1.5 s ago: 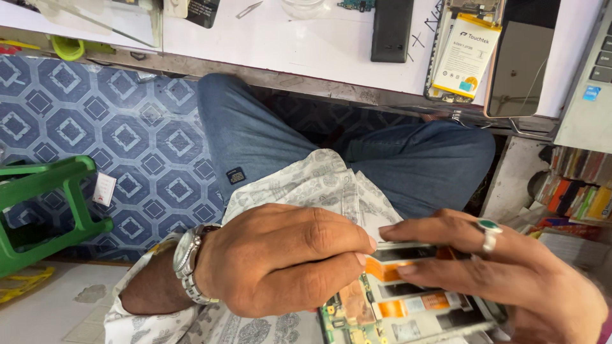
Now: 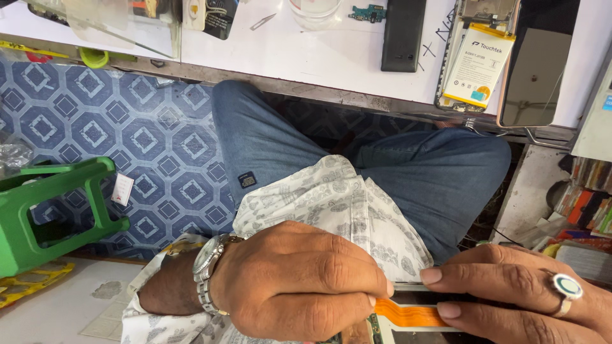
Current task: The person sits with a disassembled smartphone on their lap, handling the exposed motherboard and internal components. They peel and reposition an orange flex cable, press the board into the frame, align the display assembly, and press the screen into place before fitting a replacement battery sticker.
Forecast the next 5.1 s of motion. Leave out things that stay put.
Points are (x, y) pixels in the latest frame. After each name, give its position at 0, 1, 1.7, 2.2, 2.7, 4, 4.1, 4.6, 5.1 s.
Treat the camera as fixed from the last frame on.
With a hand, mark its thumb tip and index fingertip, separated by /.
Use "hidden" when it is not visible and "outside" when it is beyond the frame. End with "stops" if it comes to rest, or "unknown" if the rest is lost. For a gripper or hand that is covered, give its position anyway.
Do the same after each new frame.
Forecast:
disassembled smartphone with display and orange flex cable: (421, 323) (416, 323) (416, 323) (420, 330) (423, 340) (424, 240) (415, 234) (398, 209) (412, 196)
left hand: (367, 338)/(364, 301) (360, 337)/(363, 296) (355, 338)/(364, 296) (379, 338)/(366, 305) outside/(369, 313) (358, 247)/(364, 221) (360, 244)/(366, 218) (378, 223)/(367, 202) (385, 198)/(391, 182)
right hand: (476, 315)/(445, 297) (467, 331)/(434, 303) (464, 334)/(433, 305) outside/(442, 321) outside/(448, 328) (564, 287)/(420, 226) (530, 242)/(417, 218) (459, 211)/(382, 204) (474, 205)/(401, 179)

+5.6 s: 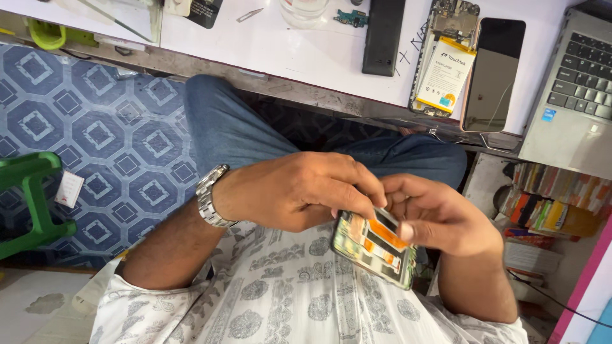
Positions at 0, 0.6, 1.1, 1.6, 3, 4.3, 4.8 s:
disassembled smartphone with display and orange flex cable: (375, 245) (364, 205) (358, 230) (361, 238) (369, 243) (362, 250) (360, 251)
left hand: (337, 218)/(373, 215) (340, 192)/(346, 150) (347, 219)/(344, 171) (342, 220)/(352, 189) (360, 255)/(373, 240) (363, 249)/(376, 233) (363, 248)/(368, 241)
right hand: (406, 233)/(372, 199) (391, 194)/(366, 176) (402, 197)/(347, 179) (408, 211)/(355, 188) (412, 241)/(401, 217) (404, 251)/(407, 217) (377, 250)/(395, 241)

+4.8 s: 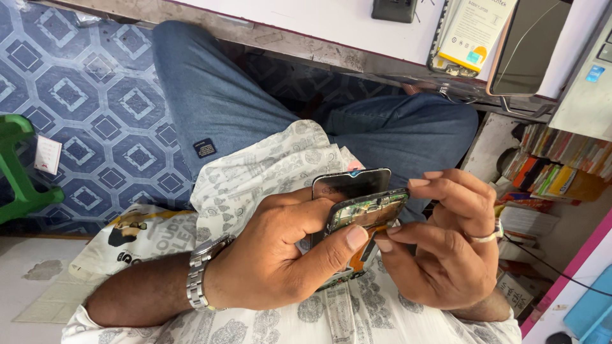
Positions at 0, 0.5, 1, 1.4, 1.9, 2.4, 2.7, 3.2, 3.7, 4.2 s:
disassembled smartphone with display and orange flex cable: (358, 236) (352, 234) (352, 236) (344, 213) (344, 215) (340, 206) (341, 204) (346, 198) (347, 197) (350, 203)
left hand: (361, 239)/(367, 227) (352, 225)/(371, 210) (352, 231)/(371, 216) (340, 203)/(362, 186) (340, 199)/(359, 183) (335, 187)/(356, 176) (338, 188)/(358, 175) (338, 176)/(361, 167) (335, 176)/(340, 197) (336, 181)/(338, 206)
right hand: (375, 231)/(397, 224) (382, 235)/(394, 246) (389, 244)/(410, 228) (400, 280)/(402, 256) (388, 231)/(405, 225) (345, 226)/(381, 198) (350, 208)/(383, 191) (375, 207)/(386, 191) (359, 207)/(384, 192) (374, 218)/(407, 189)

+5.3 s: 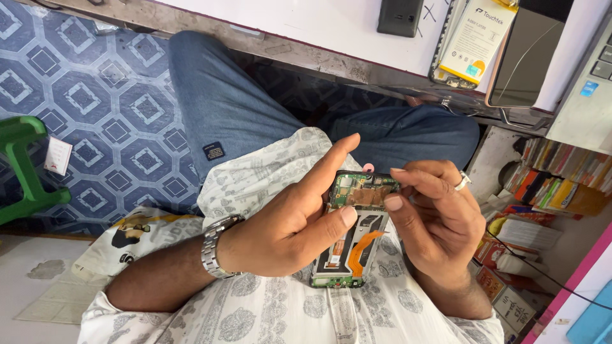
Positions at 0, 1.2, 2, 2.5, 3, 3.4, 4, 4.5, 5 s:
disassembled smartphone with display and orange flex cable: (352, 232) (352, 238) (347, 217) (348, 213) (354, 215) (367, 204) (374, 194) (374, 192) (371, 188)
left hand: (348, 217)/(352, 138) (353, 214)/(378, 208) (345, 204)/(360, 193) (349, 202)/(364, 191) (353, 218)/(363, 205) (365, 232)/(379, 210) (370, 220)/(381, 201) (372, 215)/(381, 203) (366, 201)/(378, 187)
right hand: (391, 196)/(399, 172) (394, 213)/(396, 203) (373, 213)/(379, 207) (365, 198)/(396, 195) (380, 204)/(406, 197) (404, 213)/(427, 179) (406, 201)/(410, 181) (407, 200)/(413, 177) (403, 187)/(408, 149)

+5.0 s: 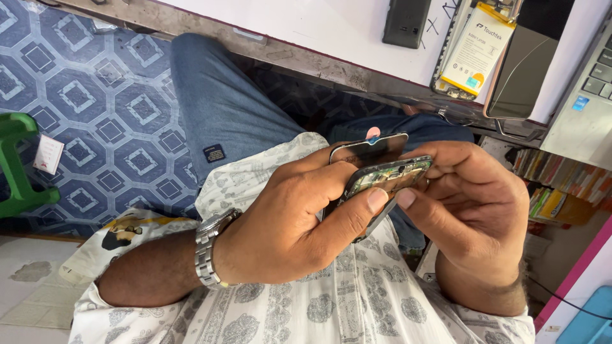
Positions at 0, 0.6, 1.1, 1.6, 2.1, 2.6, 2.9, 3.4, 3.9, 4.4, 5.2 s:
disassembled smartphone with display and orange flex cable: (378, 193) (379, 189) (372, 191) (377, 189) (373, 189) (371, 196) (369, 201) (365, 202) (363, 202) (358, 207) (353, 170)
left hand: (376, 205)/(385, 192) (377, 201)/(380, 193) (374, 200)/(373, 199) (376, 206)/(361, 207) (376, 208)/(352, 218) (369, 210)/(369, 208) (370, 212)/(368, 211) (367, 212)/(356, 218) (368, 211)/(360, 217) (360, 202)/(370, 197) (342, 139)/(366, 140)
right hand: (408, 193)/(413, 156) (406, 190)/(408, 172) (400, 192)/(400, 173) (396, 197)/(393, 188) (392, 199)/(392, 189) (400, 203)/(395, 183) (393, 205)/(390, 197) (389, 210)/(382, 198) (386, 206)/(382, 199) (389, 203)/(388, 168) (381, 209)/(382, 163)

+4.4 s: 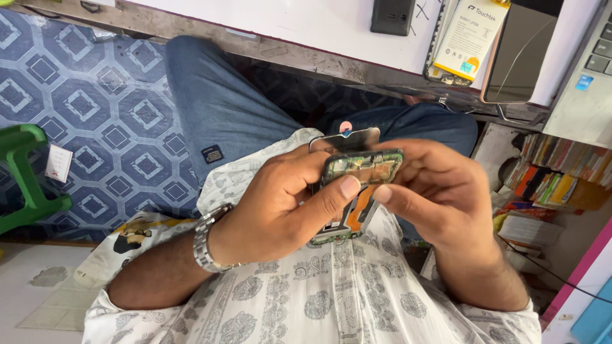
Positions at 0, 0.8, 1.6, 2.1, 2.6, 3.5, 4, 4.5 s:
disassembled smartphone with display and orange flex cable: (352, 196) (346, 158) (343, 163) (341, 156) (337, 163) (330, 151) (311, 156) (313, 153)
left hand: (353, 188)/(364, 184) (333, 123)/(359, 125) (326, 146)/(307, 62) (318, 115)/(339, 105) (327, 115)/(340, 116) (326, 159)/(334, 138) (306, 165)/(316, 138) (309, 162)/(321, 133)
right hand: (385, 192)/(383, 156) (377, 198)/(377, 151) (374, 198)/(382, 154) (365, 180)/(382, 137) (369, 174)/(361, 169) (363, 163)/(351, 153) (500, 27)/(509, 5) (487, 10)/outside

